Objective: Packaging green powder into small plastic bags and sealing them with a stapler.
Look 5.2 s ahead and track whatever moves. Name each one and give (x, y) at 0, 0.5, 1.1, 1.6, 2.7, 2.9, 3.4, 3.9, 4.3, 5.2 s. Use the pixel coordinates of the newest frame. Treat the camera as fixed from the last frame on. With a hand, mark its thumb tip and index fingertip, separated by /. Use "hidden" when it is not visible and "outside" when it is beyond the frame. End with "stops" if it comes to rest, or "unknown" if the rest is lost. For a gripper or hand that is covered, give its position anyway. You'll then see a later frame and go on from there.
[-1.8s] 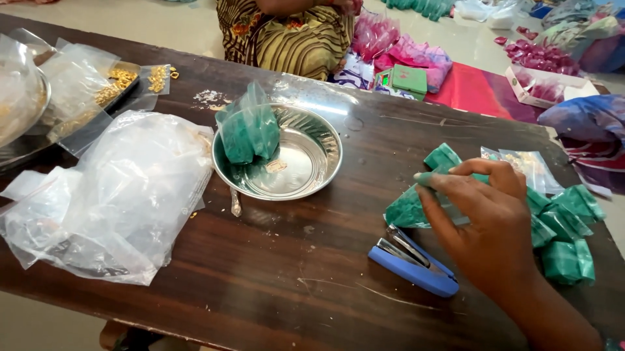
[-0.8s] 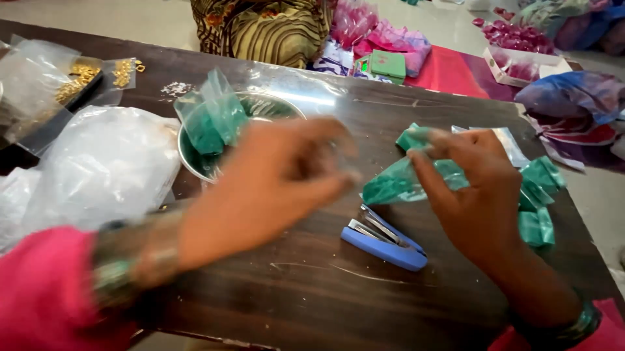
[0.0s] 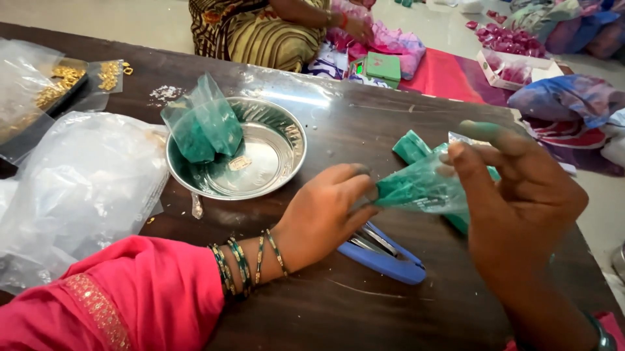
small clear plastic bag of green powder: (412, 186) (395, 167) (388, 162) (376, 181) (371, 196) (370, 196) (370, 187) (374, 187) (359, 189) (371, 189)
left hand: (373, 214)/(370, 190) (365, 205)/(348, 207) (359, 197)/(349, 191) (364, 209)/(353, 183) (366, 209)/(364, 180) (365, 215)/(364, 186) (362, 209)/(350, 194) (355, 201)/(348, 192) (356, 204)/(342, 180) (364, 207)/(367, 187)
right hand: (462, 150)/(473, 130) (472, 148)/(488, 97) (382, 199)/(376, 185) (372, 207)/(370, 185) (364, 213)/(366, 177) (368, 218)/(368, 185) (366, 218)/(367, 190) (377, 216)/(395, 172) (377, 190)/(380, 172) (388, 187)/(386, 167)

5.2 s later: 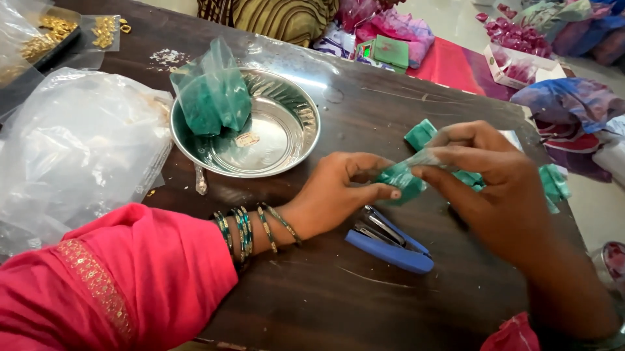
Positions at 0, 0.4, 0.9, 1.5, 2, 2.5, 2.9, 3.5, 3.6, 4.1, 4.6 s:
small clear plastic bag of green powder: (403, 178) (405, 181) (403, 181) (403, 185) (385, 173) (388, 171) (385, 172) (384, 172) (383, 170) (381, 159) (375, 163)
left hand: (393, 197)/(395, 176) (395, 202)/(398, 181) (395, 210)/(385, 193) (399, 195)/(401, 187) (386, 172)/(385, 169) (387, 174)/(382, 165) (386, 173)/(383, 162) (374, 174)/(371, 165) (374, 185)/(370, 170) (379, 189)/(374, 162) (380, 202)/(379, 185)
right hand: (425, 177)/(424, 156) (416, 190)/(428, 166) (416, 202)/(412, 179) (413, 180)/(420, 163) (420, 206)/(419, 191) (403, 187)/(408, 172) (404, 190)/(402, 168) (398, 196)/(402, 182) (398, 198)/(402, 178) (398, 199)/(397, 179) (394, 201)/(392, 173)

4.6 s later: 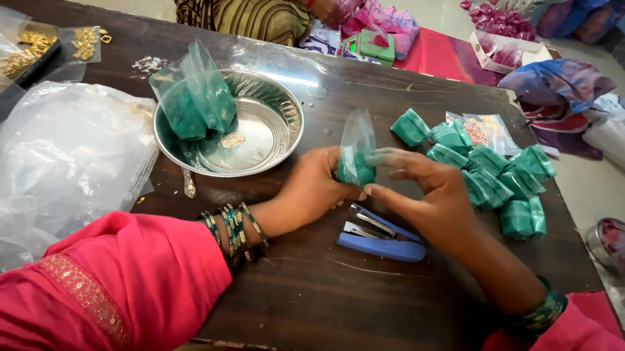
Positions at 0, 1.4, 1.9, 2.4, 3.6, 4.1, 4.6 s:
small clear plastic bag of green powder: (356, 156) (366, 168) (365, 168) (372, 173) (372, 172) (384, 159) (383, 162)
left hand: (364, 194)/(362, 177) (365, 205)/(359, 186) (367, 204)/(364, 180) (376, 199)/(367, 184) (370, 156)/(369, 141) (362, 161)/(368, 131) (357, 155)/(367, 129)
right hand: (376, 192)/(373, 164) (375, 188)/(372, 170) (379, 186)/(376, 174) (394, 178)/(389, 165) (398, 164)/(397, 154) (406, 162)/(403, 153) (406, 160)/(408, 152)

